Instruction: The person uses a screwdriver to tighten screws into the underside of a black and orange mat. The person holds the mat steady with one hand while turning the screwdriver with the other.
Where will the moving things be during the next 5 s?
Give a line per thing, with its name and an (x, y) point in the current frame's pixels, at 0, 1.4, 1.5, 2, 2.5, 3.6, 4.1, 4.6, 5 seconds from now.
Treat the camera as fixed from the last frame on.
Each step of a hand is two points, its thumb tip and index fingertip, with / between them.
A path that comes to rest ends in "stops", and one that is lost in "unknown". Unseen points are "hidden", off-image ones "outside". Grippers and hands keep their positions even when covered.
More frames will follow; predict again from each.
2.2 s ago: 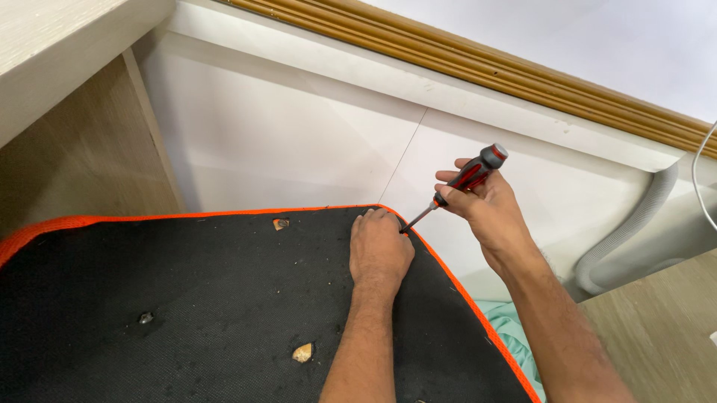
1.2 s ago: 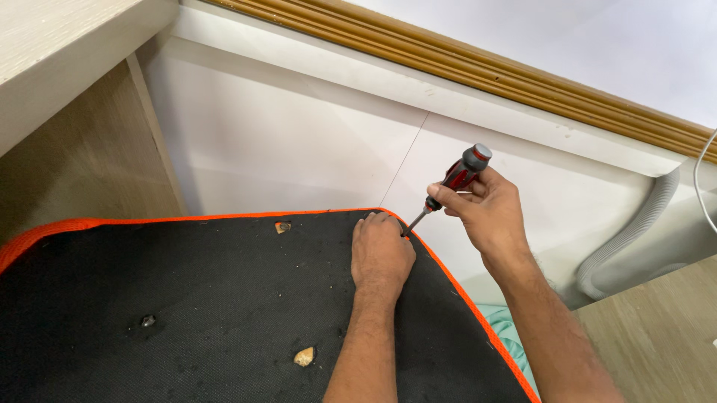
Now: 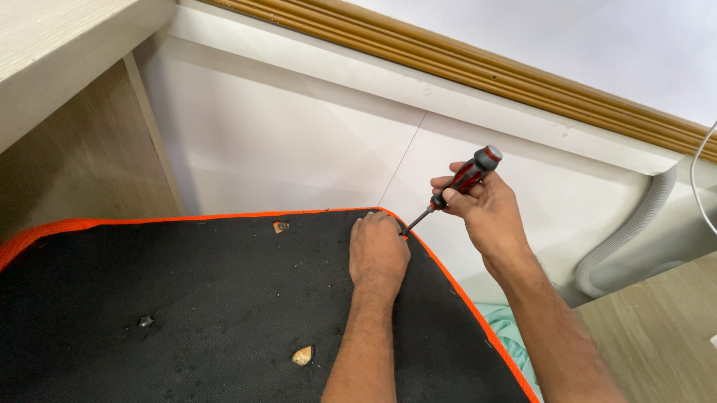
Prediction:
red and black screwdriver: (458, 185) (448, 180) (448, 180) (449, 188) (445, 180) (455, 181) (442, 176) stops
left hand: (392, 236)/(394, 237) (395, 236)/(392, 234) (395, 237)/(392, 235) (398, 235)/(395, 233) (403, 238)/(390, 223) stops
right hand: (445, 191)/(452, 171) (432, 188)/(443, 175) (429, 187)/(443, 174) (436, 155)/(447, 183) (430, 147)/(437, 170) (430, 194)/(431, 180) (426, 186)/(433, 169) (417, 190)/(430, 172) (429, 196)/(430, 175)

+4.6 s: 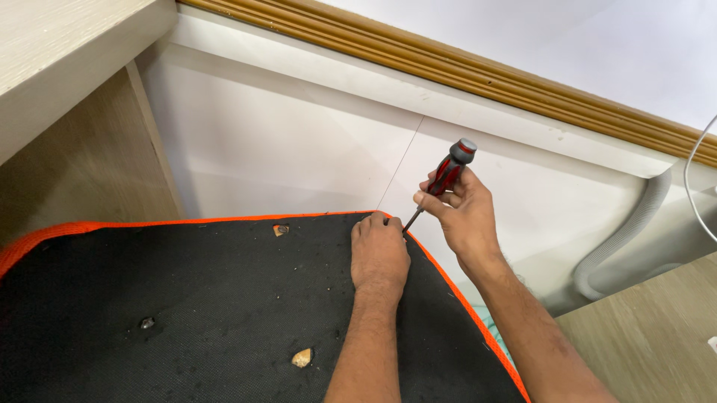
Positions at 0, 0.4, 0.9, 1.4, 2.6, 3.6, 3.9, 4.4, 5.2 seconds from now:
red and black screwdriver: (441, 181) (447, 182) (425, 179) (414, 181) (433, 175) (441, 179) (442, 179) (430, 178) (441, 175)
right hand: (417, 194)/(430, 176) (429, 199)/(430, 179) (405, 201)/(420, 185) (410, 193)/(399, 171) (424, 180)/(423, 166) (427, 176)/(427, 171) (425, 171)/(427, 174) (412, 163)/(415, 182) (422, 190)/(433, 178)

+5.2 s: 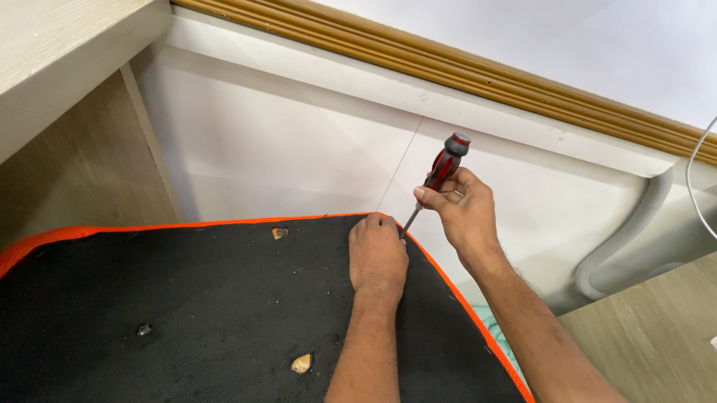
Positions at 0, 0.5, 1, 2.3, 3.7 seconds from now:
red and black screwdriver: (438, 176) (417, 176) (422, 180) (445, 181) (430, 178)
right hand: (419, 191)/(430, 179) (413, 194)/(401, 177) (407, 198)/(400, 182) (432, 193)/(434, 169) (407, 195)/(415, 177)

